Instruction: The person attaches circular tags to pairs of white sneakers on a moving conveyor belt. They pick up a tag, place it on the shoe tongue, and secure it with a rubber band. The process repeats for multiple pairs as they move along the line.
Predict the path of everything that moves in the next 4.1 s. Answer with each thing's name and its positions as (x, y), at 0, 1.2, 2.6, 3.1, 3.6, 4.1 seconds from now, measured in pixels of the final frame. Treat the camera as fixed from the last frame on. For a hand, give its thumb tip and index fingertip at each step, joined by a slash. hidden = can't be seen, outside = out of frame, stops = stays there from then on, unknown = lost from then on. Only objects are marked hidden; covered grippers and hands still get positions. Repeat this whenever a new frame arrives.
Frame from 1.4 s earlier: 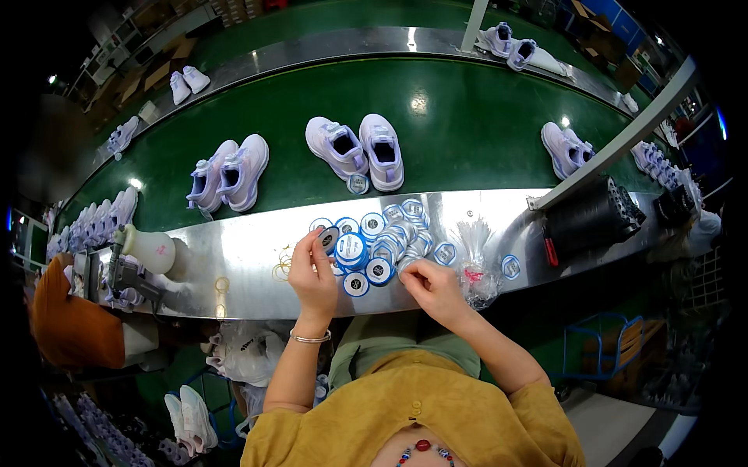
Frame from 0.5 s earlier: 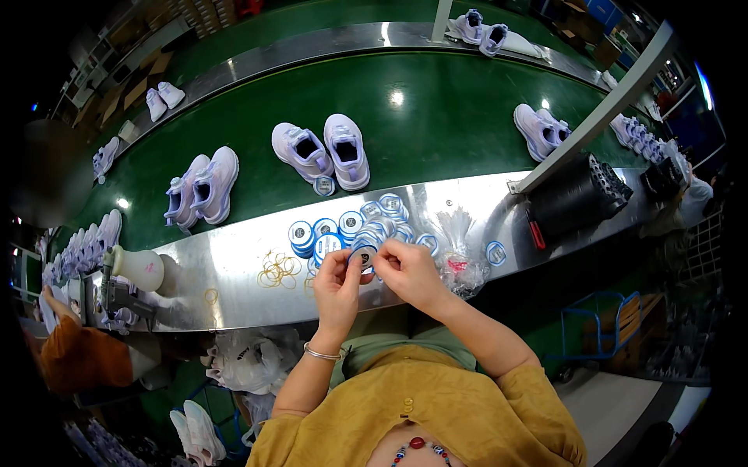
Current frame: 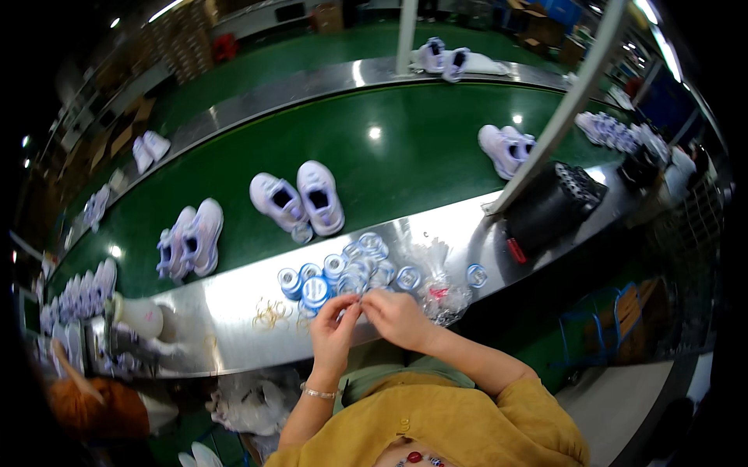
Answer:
white and lilac sneaker: (496, 151) (496, 151) (496, 151) (494, 142) (464, 145) (390, 164)
white and lilac sneaker: (518, 146) (518, 146) (518, 146) (517, 139) (495, 149) (429, 159)
round blue and white tag: (359, 306) hidden (442, 285) (442, 293) (441, 296) (449, 294)
left hand: (353, 306)/(355, 298) (353, 331)/(344, 312) (423, 223)/(425, 212) (501, 173)/(504, 157) (480, 176)/(477, 169) (415, 195)/(414, 186)
right hand: (365, 307)/(366, 304) (438, 261)/(436, 264) (441, 263)/(439, 264) (442, 277)/(442, 276) (441, 283)/(442, 282) (447, 278)/(447, 277)

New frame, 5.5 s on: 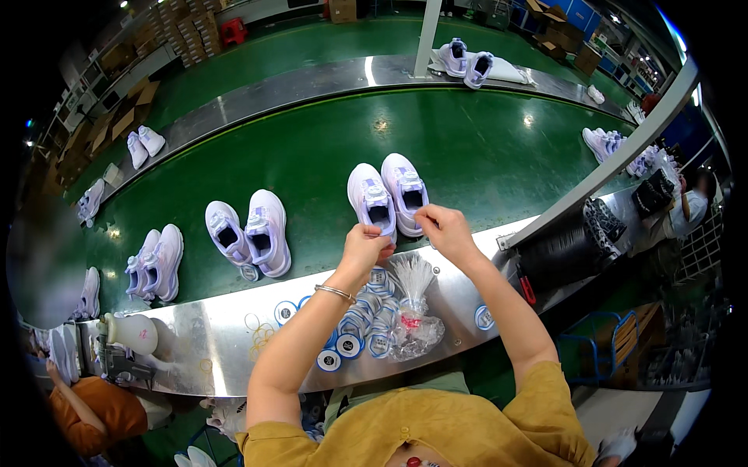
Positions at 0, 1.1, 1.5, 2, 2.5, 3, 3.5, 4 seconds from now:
round blue and white tag: hidden hidden (388, 254) (381, 251) (373, 249) (366, 258) (363, 262) (359, 262)
left hand: (388, 236)/(380, 231) (369, 243)/(369, 245) (357, 228)/(357, 230) (375, 234)/(377, 237) (364, 231)/(367, 236) (352, 233)/(358, 229) (354, 246)/(356, 222) (352, 249)/(351, 223)
right hand: (420, 218)/(419, 216) (387, 246)/(386, 245) (389, 232)/(376, 220) (375, 221)/(372, 215) (369, 226)/(368, 228) (370, 229)/(370, 231) (360, 239)/(360, 242) (358, 246)/(360, 246)

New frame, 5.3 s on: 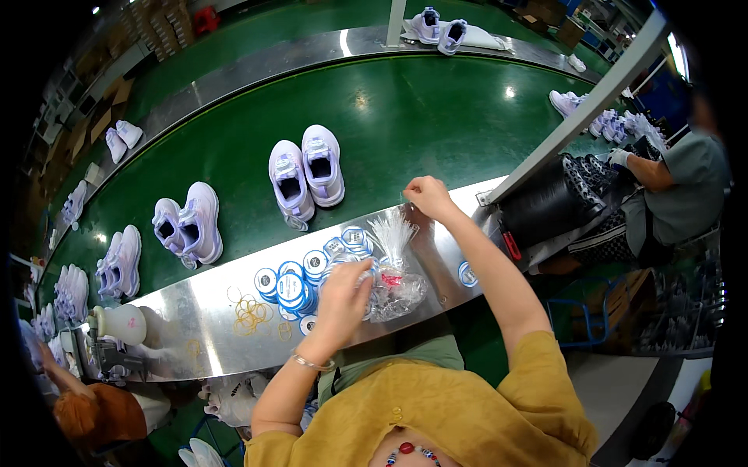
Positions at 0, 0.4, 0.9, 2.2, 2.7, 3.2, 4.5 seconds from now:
round silver and blue tag: hidden hidden (397, 265) (409, 261) (420, 255) (420, 256) (430, 278)
bag of clear plastic fasteners: (394, 277) (411, 267) (430, 272) (467, 241) stops
left hand: (370, 283)/(369, 266) (419, 274)/(411, 251) (437, 276)/(429, 253) (398, 268)/(396, 263) (420, 260)/(416, 249) (420, 256)/(414, 239) (423, 270)/(422, 269)
right hand: (406, 193)/(409, 192) (410, 194)/(410, 193) (475, 166)/(475, 166) (415, 268)/(418, 250) (426, 255)/(432, 250) (432, 251)/(433, 249) (435, 269)/(437, 267)

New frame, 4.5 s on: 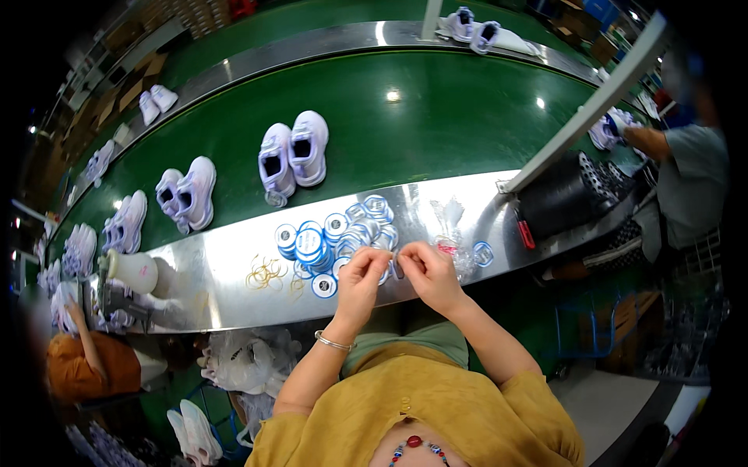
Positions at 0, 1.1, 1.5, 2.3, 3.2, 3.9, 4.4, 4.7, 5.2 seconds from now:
round blue and white tag: (309, 242) (308, 230) (307, 235) (311, 229) (395, 212) (420, 208) (426, 196) (445, 176) (454, 111)
round silver and blue tag: (396, 267) (377, 264) (377, 261) (376, 257) hidden hidden (422, 220) (432, 204) (457, 129)
left hand: (388, 258)/(389, 257) (312, 233)/(302, 239) (307, 236)/(304, 232) (310, 261)/(315, 241) (374, 222)/(385, 204) (399, 222)/(414, 188) (419, 207)/(407, 183) (434, 192)/(426, 179) (431, 116)/(426, 117)
right hand: (402, 259)/(405, 257) (377, 264)/(381, 264) (375, 256)/(379, 256) (375, 251)/(379, 251) (411, 213)/(412, 213) (423, 218)/(423, 215) (435, 212)/(431, 210) (442, 197)/(436, 197) (451, 115)/(441, 114)

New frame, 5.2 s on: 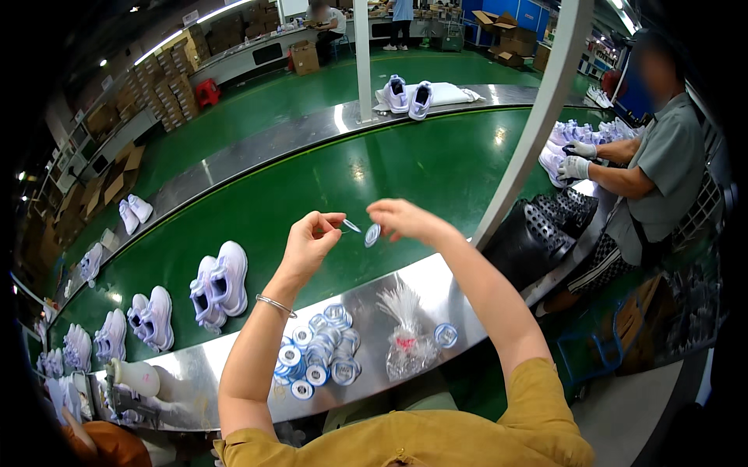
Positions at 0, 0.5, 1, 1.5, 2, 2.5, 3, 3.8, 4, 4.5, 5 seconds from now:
white and lilac sneaker: (395, 95) (395, 95) (404, 98) (415, 104) (385, 183) (381, 204) (382, 225) (385, 199) (385, 218) (388, 232) (388, 232)
white and lilac sneaker: (420, 100) (420, 100) (429, 95) (435, 97) (413, 170) (411, 192) (416, 219) (418, 200) (422, 219) (414, 220) (414, 220)
round blue and white tag: (351, 225) (360, 227) (348, 273) (347, 272) (343, 251) (346, 272) hidden hidden hidden (485, 266) (492, 283)
round silver and blue tag: (373, 235) (354, 234) (341, 284) (339, 282) (335, 263) (343, 278) hidden hidden hidden hidden hidden
bag of clear plastic fasteners: (408, 339) (408, 339) (408, 339) (408, 339) (408, 339) (408, 339) (408, 339) (408, 339) (408, 339) (408, 339) (460, 339)
left hand: (338, 232)/(333, 235) (334, 206)/(329, 209) (338, 242)/(334, 244) (336, 240)/(333, 244) (336, 218)/(332, 222) (343, 222)/(338, 226) (368, 290)/(365, 291) (420, 221)/(416, 217) (420, 243)/(420, 235) (434, 275)/(436, 260) (453, 319)/(448, 305)
right hand: (371, 215)/(367, 213) (416, 136)/(416, 119) (411, 118)/(415, 93) (416, 107)/(427, 106) (400, 205)/(408, 197) (406, 222)/(403, 208) (380, 307)/(382, 309) (461, 292)/(460, 295) (454, 258)/(453, 260) (469, 237)/(468, 240) (465, 253)/(466, 253)

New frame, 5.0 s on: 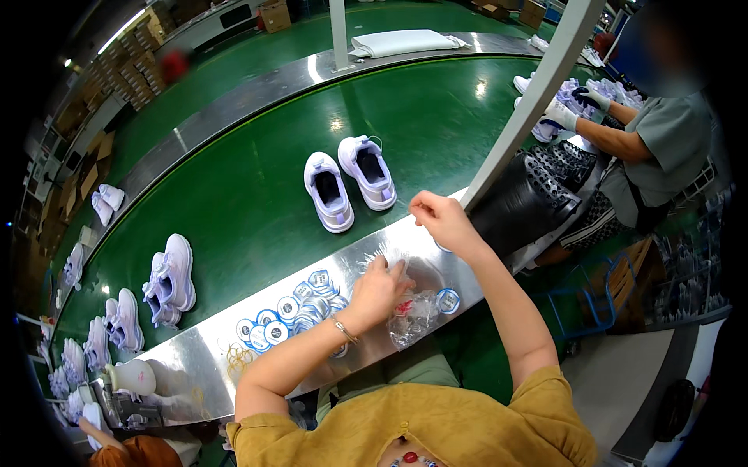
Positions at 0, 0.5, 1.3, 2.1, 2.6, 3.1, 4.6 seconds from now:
white and lilac sneaker: (328, 191) (325, 192) (320, 197) (314, 195) (311, 196) (307, 196) (295, 203)
round blue and white tag: (444, 244) (412, 244) (365, 243) (342, 240) (334, 243) (332, 242) (321, 241)
left hand: (404, 283)/(398, 267) (338, 222)/(337, 223) (314, 219)/(315, 221) (323, 225)/(324, 229) (313, 223)/(318, 227) (314, 222)/(318, 227) (308, 230)/(306, 213)
right hand: (413, 211)/(413, 211) (363, 217)/(367, 218) (347, 228)/(347, 225) (340, 238)/(331, 196) (338, 235)/(331, 207) (331, 228)/(324, 214) (316, 220)/(314, 203)

